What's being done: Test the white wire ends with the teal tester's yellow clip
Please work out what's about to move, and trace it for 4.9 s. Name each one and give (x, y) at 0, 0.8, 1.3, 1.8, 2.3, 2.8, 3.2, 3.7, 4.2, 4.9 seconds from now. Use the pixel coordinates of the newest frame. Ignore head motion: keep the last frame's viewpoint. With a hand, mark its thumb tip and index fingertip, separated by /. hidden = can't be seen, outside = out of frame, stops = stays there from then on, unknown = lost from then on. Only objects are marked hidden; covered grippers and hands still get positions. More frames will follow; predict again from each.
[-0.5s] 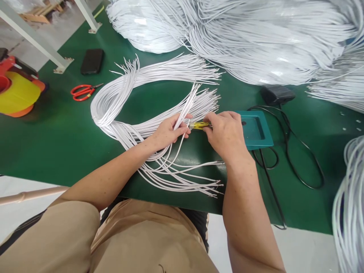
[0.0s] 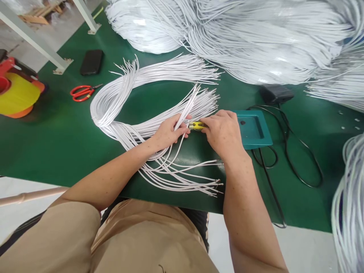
bunch of white wires: (182, 118) (182, 121) (177, 118) (163, 119) (161, 118) (163, 119) (166, 116) (169, 105) (175, 110) (173, 113)
left hand: (189, 130)/(191, 118) (187, 132)/(189, 122) (187, 132)/(187, 126) (176, 129)/(178, 123) (175, 130)/(177, 124) (176, 135)/(177, 127) (178, 136)/(179, 128) (186, 118)/(174, 116) (191, 123)/(177, 121) (187, 127)/(175, 124)
right hand: (206, 126)/(202, 127) (226, 115)/(229, 103) (170, 157)/(170, 161) (159, 184)/(161, 189) (192, 150)/(193, 139) (237, 239)/(250, 271) (187, 126)/(192, 121) (179, 109)/(184, 115) (191, 110)/(190, 119) (189, 106)/(187, 121)

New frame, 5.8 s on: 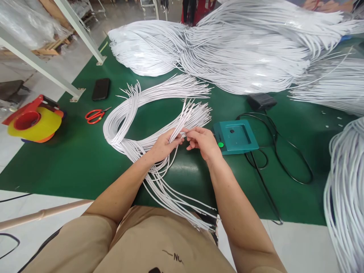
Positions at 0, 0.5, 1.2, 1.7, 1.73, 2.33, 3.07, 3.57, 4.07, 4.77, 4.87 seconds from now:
bunch of white wires: (176, 130) (173, 131) (180, 133) (177, 133) (177, 133) (176, 133) (167, 129) (174, 135) stops
left hand: (183, 140)/(187, 131) (184, 140)/(185, 130) (186, 143)/(187, 133) (185, 144)/(185, 134) (185, 143)/(185, 134) (184, 146)/(183, 140) (178, 138)/(177, 132) (184, 151)/(176, 140) (185, 151)/(177, 140) (186, 147)/(176, 140) (186, 147)/(177, 140)
right hand: (187, 133)/(187, 135) (190, 132)/(189, 134) (205, 134)/(201, 137) (214, 129)/(216, 117) (213, 129)/(215, 118) (170, 162)/(175, 166) (171, 161)/(173, 166) (180, 142)/(183, 142) unknown

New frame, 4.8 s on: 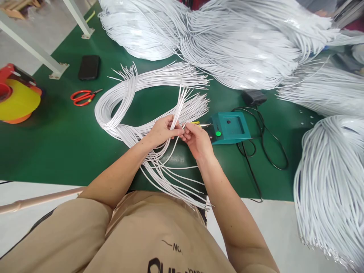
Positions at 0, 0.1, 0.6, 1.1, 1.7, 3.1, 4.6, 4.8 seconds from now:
left hand: (188, 134)/(178, 127) (188, 133)/(178, 127) (185, 132)/(188, 121) (185, 133)/(189, 123) (188, 130)/(188, 119) (185, 130)/(184, 124) (186, 130)/(174, 126) (186, 130)/(175, 127)
right hand: (186, 123)/(187, 128) (186, 124)/(185, 122) (186, 125)/(186, 126) (187, 123)/(186, 126) (201, 125)/(198, 127) (169, 159)/(168, 163) (188, 117)/(185, 119) (185, 115)/(187, 126)

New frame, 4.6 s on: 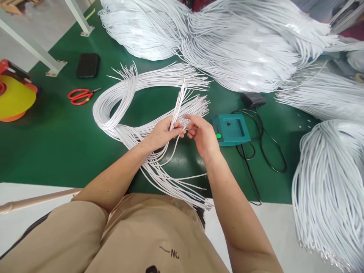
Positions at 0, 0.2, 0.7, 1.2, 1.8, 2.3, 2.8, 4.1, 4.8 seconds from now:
bunch of white wires: (174, 121) (174, 120) (173, 120) (173, 120) (180, 122) (180, 121) (181, 123) (173, 116) (172, 120)
left hand: (186, 131)/(174, 127) (186, 132)/(175, 128) (185, 131)/(175, 127) (184, 130)/(177, 126) (188, 132)/(188, 122) (187, 130)/(187, 122) (185, 133)/(186, 128) (182, 124)/(179, 123) (187, 134)/(174, 126)
right hand: (189, 118)/(186, 120) (186, 116)/(188, 127) (188, 122)/(186, 122) (190, 123)/(187, 124) (197, 125)/(194, 121) (200, 128)/(197, 127) (208, 121)/(210, 111) (179, 130)/(183, 139) (178, 124)/(182, 127)

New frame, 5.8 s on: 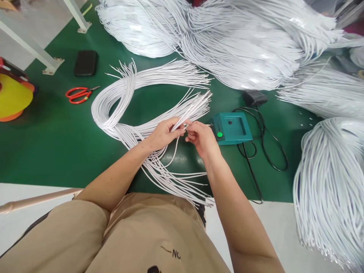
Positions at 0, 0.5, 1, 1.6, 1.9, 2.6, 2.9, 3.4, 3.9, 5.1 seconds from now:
left hand: (186, 131)/(190, 125) (187, 130)/(188, 122) (189, 129)/(187, 120) (188, 131)/(188, 122) (186, 131)/(186, 122) (185, 125)/(184, 124) (189, 134)/(187, 129) (190, 133)/(181, 125) (190, 132)/(182, 128) (190, 134)/(192, 123)
right hand: (187, 128)/(190, 130) (187, 125)/(185, 131) (201, 125)/(197, 125) (203, 123)/(201, 122) (213, 119)/(216, 109) (172, 172)/(173, 175) (197, 116)/(198, 122) (185, 122)/(187, 124) (193, 118)/(190, 122) (192, 124)/(191, 125)

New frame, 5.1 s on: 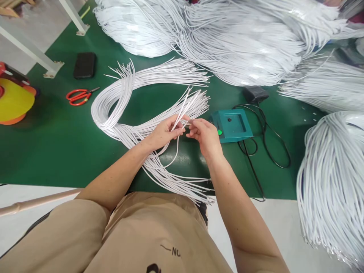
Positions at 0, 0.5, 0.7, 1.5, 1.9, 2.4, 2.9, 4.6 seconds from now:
left hand: (188, 132)/(190, 120) (188, 132)/(187, 120) (188, 132)/(187, 120) (184, 132)/(187, 120) (183, 132)/(184, 122) (185, 130)/(183, 126) (186, 128)/(188, 131) (186, 128)/(174, 125)
right hand: (191, 122)/(190, 123) (196, 123)/(194, 120) (201, 124)/(197, 124) (201, 122)/(198, 122) (211, 116)/(215, 105) (170, 158)/(169, 162) (184, 131)/(182, 139) (184, 118)/(187, 120)

